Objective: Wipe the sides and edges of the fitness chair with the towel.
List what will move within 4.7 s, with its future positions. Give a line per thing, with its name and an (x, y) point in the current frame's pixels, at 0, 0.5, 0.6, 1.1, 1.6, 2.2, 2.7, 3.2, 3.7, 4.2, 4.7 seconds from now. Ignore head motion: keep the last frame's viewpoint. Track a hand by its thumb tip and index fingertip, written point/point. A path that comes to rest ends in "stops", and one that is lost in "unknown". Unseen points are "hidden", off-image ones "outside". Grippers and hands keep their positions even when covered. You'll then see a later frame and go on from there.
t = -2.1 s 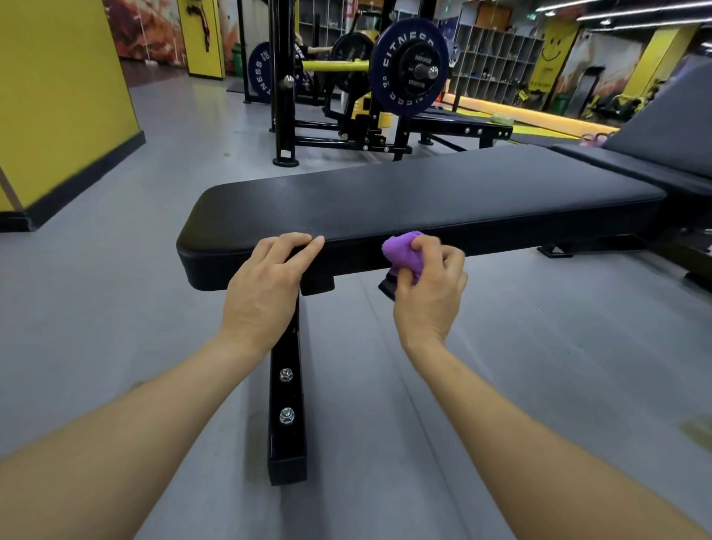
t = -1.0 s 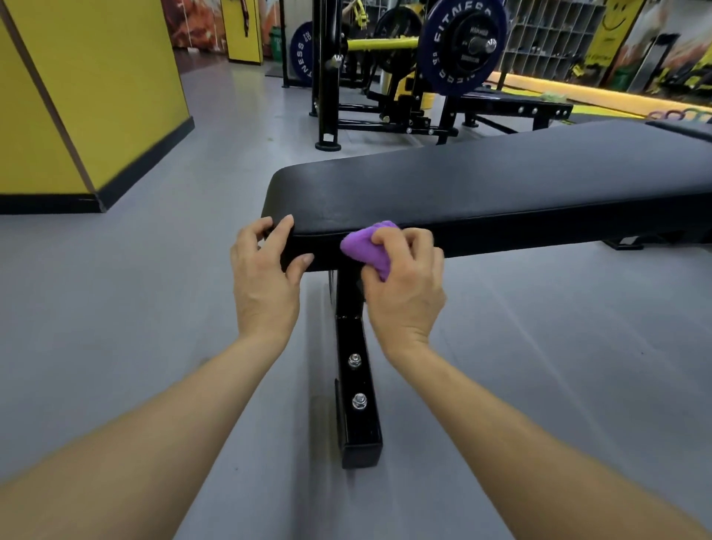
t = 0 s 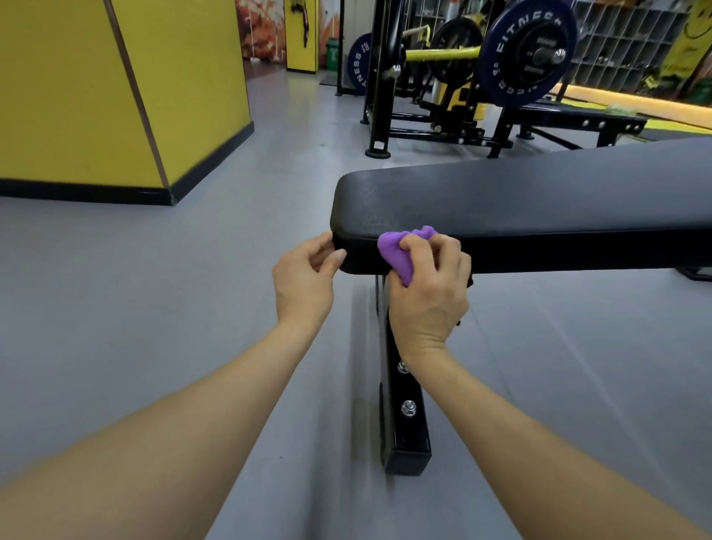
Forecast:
purple towel with black trim: (404, 251) (380, 242) (401, 246) (517, 271) (511, 356) (543, 15) outside outside (416, 9) (509, 35) (604, 51)
left hand: (339, 250)/(334, 227) (311, 260)/(316, 238) (324, 260)/(330, 241) (379, 282)/(348, 258) (452, 318)/(436, 326) (505, 16)/outside outside outside (418, 13)/(415, 3) (520, 24)/(517, 37) (606, 52)/(615, 65)
right hand: (403, 263)/(402, 244) (369, 252)/(363, 262) (391, 257)/(384, 267) (513, 280)/(500, 291) (527, 364)/(500, 336) (539, 17)/(521, 7) outside outside (452, 33)/(461, 48) (524, 24)/(521, 39) (622, 41)/(624, 37)

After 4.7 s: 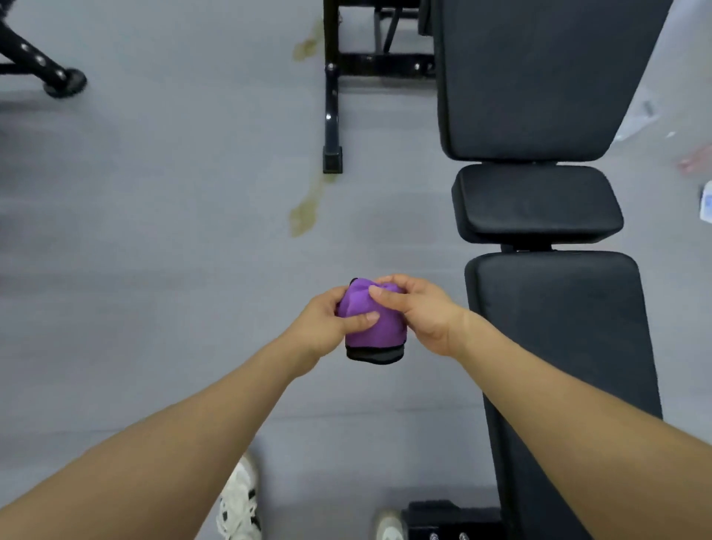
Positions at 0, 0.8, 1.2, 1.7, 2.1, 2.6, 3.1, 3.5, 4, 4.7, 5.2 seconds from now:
purple towel with black trim: (374, 320) (399, 135) (415, 73) (429, 42) (429, 39) (431, 34) (429, 54) outside (420, 12) (432, 10) (430, 36)
left hand: (377, 317)/(374, 297) (406, 111)/(398, 117) (422, 46)/(412, 58) (430, 24)/(419, 38) (423, 42)/(427, 20) (419, 45)/(428, 31) (424, 60)/(428, 55) outside (418, 22)/(418, 8) (424, 16)/outside (419, 45)/(425, 35)
right hand: (367, 290)/(368, 289) (459, 148)/(467, 139) (458, 98)/(470, 78) (445, 88)/(463, 71) (443, 93)/(460, 70) (445, 93)/(462, 71) (447, 95)/(462, 74) (446, 95)/(461, 74) (446, 96)/(461, 74) (447, 96)/(462, 75) (467, 146)/(485, 118)

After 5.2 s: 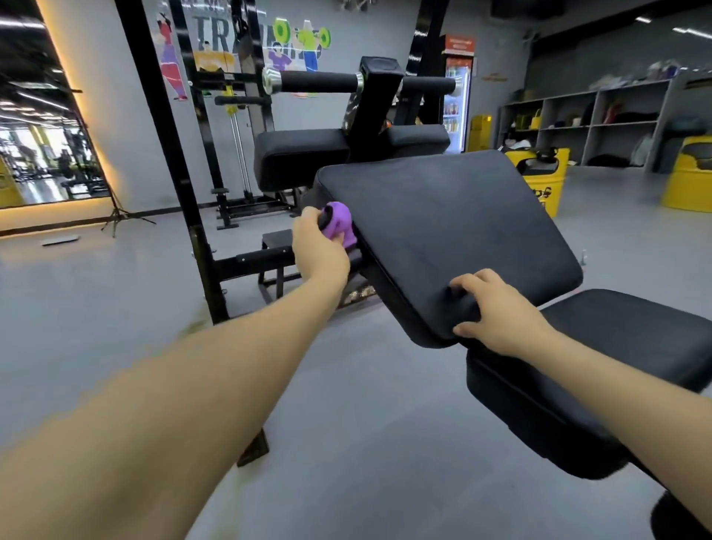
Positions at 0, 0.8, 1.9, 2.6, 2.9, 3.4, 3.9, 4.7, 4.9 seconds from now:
purple towel with black trim: (337, 224) (393, 295) (325, 223) (328, 243) (375, 306) (432, 390) (467, 391) (483, 406) (490, 414)
left hand: (327, 237)/(331, 226) (387, 311)/(391, 299) (302, 270)/(317, 276) (318, 261)/(337, 268) (343, 292)/(365, 301) (364, 342)/(382, 353) (433, 371)/(449, 354) (427, 349)/(440, 349) (425, 343)/(439, 347)
right hand: (452, 323)/(449, 283) (462, 331)/(458, 287) (350, 240)/(336, 218) (353, 233)/(354, 239) (418, 315)/(397, 303) (469, 379)/(432, 350) (471, 440)/(477, 377) (517, 418)/(499, 398) (523, 423)/(500, 401)

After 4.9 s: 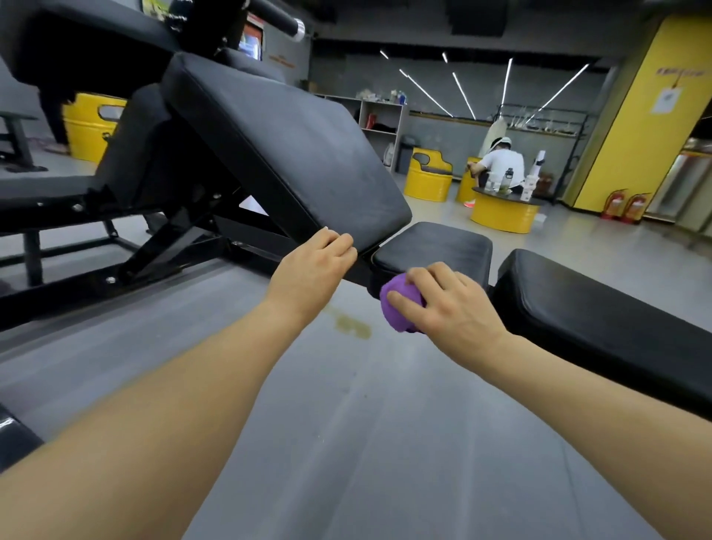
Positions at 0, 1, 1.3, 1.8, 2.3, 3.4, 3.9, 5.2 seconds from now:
purple towel with black trim: (400, 302) (455, 327) (481, 336) (485, 307) (472, 347) (659, 423) outside (667, 409)
left hand: (331, 260)/(343, 262) (358, 288)/(362, 271) (411, 330)/(427, 289) (413, 323)/(431, 288) (424, 324)/(434, 281) (530, 374)/(561, 333) (532, 367)/(553, 342) (590, 401)/(609, 357)
right hand: (428, 299)/(407, 289) (494, 335)/(477, 319) (506, 370)/(511, 341) (501, 306)/(501, 287) (505, 376)/(497, 342) (682, 448)/outside outside (711, 438)/(681, 391)

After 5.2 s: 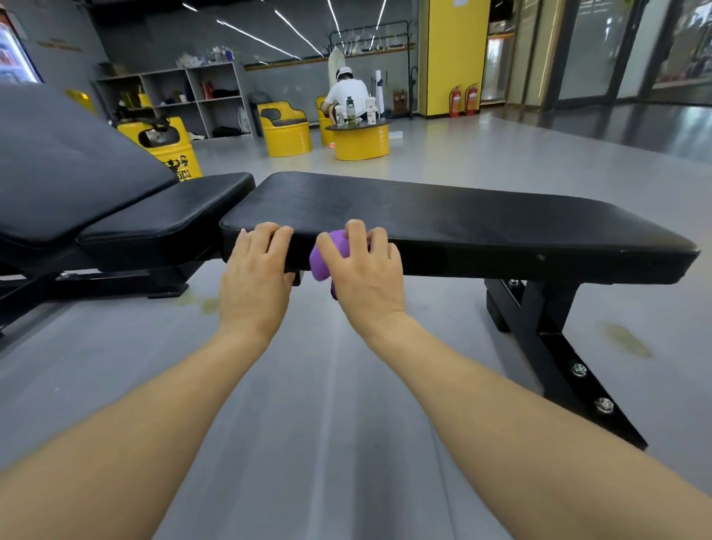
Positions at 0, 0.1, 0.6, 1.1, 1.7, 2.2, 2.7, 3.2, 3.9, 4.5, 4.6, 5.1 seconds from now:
purple towel with black trim: (328, 256) (336, 261) (368, 258) (381, 257) (423, 254) (479, 254) (502, 253) (484, 250) (511, 261) (513, 258) (523, 260) (630, 274)
left hand: (286, 276)/(284, 236) (284, 275)/(284, 236) (301, 270)/(299, 235) (310, 269)/(319, 238) (329, 275)/(335, 241) (392, 279)/(409, 251) (390, 279)/(409, 247) (389, 280)/(409, 252) (386, 280)/(408, 247) (467, 281)/(494, 244) (485, 280)/(509, 245) (494, 283)/(529, 254)
right hand: (358, 263)/(335, 238) (360, 268)/(337, 242) (390, 268)/(367, 256) (393, 271)/(394, 239) (433, 282)/(441, 241) (482, 279)/(496, 247) (492, 282)/(513, 258) (480, 278)/(497, 258) (510, 271)/(527, 251) (500, 283)/(532, 249) (511, 283)/(541, 252) (636, 278)/(646, 258)

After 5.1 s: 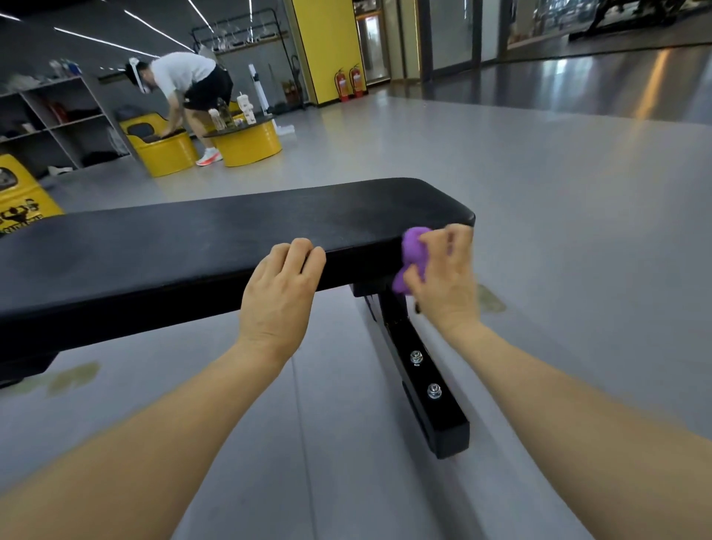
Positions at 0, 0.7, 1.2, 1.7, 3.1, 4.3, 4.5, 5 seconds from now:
purple towel with black trim: (413, 257) (425, 240) (431, 246) (469, 249) (395, 253) hidden hidden outside
left hand: (285, 302)/(309, 261) (280, 300)/(308, 266) (316, 298)/(341, 259) (363, 283)/(392, 249) (311, 289)/(332, 263) unknown
right hand: (418, 260)/(422, 237) (431, 243)/(436, 216) (439, 250)/(442, 226) (464, 248)/(467, 236) (393, 261)/(396, 241) unknown

